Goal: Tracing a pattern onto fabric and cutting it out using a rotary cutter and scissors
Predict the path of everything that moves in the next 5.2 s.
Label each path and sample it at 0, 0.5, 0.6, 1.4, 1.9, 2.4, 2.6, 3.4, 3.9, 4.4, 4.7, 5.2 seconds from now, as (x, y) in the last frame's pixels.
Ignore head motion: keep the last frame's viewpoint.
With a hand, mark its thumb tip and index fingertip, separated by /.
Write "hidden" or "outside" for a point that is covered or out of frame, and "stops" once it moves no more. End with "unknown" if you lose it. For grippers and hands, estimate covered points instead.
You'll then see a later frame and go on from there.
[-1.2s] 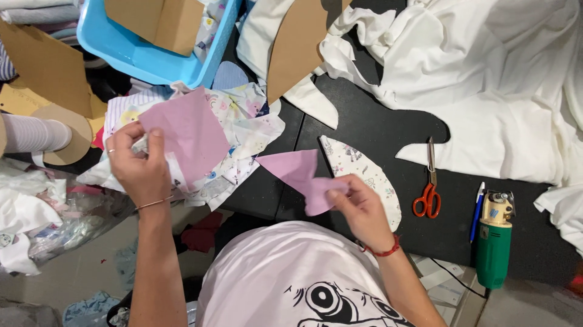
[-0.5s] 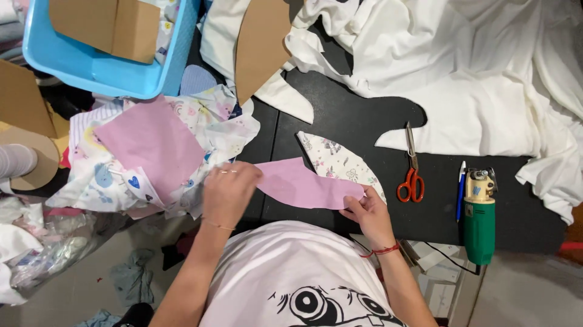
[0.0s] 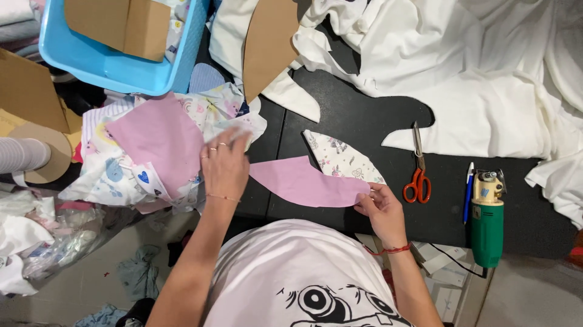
curved pink fabric piece: (305, 183) (303, 185) (308, 188) (308, 188) (308, 188) (308, 188) (308, 188) (308, 188) (308, 188) (298, 162) (280, 157) (297, 179)
pastel animal-print fabric piece: (219, 114) (218, 115) (208, 112) (246, 113) (291, 145) (309, 158) (333, 159) (308, 183) (305, 189) (302, 184) (292, 182) hidden
squarish pink fabric scrap: (158, 141) (158, 141) (142, 137) (193, 148) stops
left hand: (242, 156)/(247, 134) (216, 135)/(215, 132) (208, 131)/(207, 133) (277, 161)/(230, 86) (283, 163)/(278, 119) (291, 176)/(297, 138) (306, 158)/(311, 156) (287, 186)/(285, 184) (265, 174)/(261, 173) (265, 177)/(250, 161) (246, 173)/(239, 170) (279, 174)/(267, 161)
right hand: (363, 196)/(366, 186) (370, 191)/(377, 178) (374, 188)/(381, 175) (265, 125)/(267, 119) (317, 170)/(323, 133) (339, 169)/(342, 165) (366, 163)/(372, 178) (301, 218)/(303, 180) (338, 195)/(338, 186) (342, 189)/(345, 176) (347, 189)/(356, 176) (351, 183)/(355, 175)

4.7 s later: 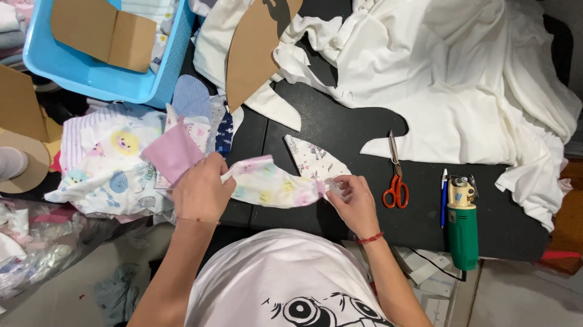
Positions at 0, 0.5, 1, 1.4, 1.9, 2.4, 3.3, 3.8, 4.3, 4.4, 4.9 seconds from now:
curved pink fabric piece: (260, 160) (279, 185) (201, 160) (208, 161) outside outside outside outside outside hidden hidden
white floral-print fabric piece: (319, 163) (319, 163) (319, 163) (319, 163) (319, 163) (319, 163) (323, 170) (323, 176) (92, 35) outside outside
left hand: (229, 179)/(222, 177) (263, 182)/(251, 169) (201, 164)/(206, 149) (222, 167)/(218, 174) outside (37, 45)/(33, 16) (312, 160)/(309, 150) (315, 171)/(310, 153) (77, 35)/(67, 21) outside outside
right hand: (329, 195)/(336, 183) (332, 190)/(336, 182) (308, 168)/(309, 165) (217, 161)/(214, 156) (286, 175)/(288, 153) (363, 187)/(364, 178) (351, 170)/(356, 165) (333, 188)/(342, 176) (340, 187)/(344, 174) (337, 183)/(342, 168) (338, 177)/(341, 160)

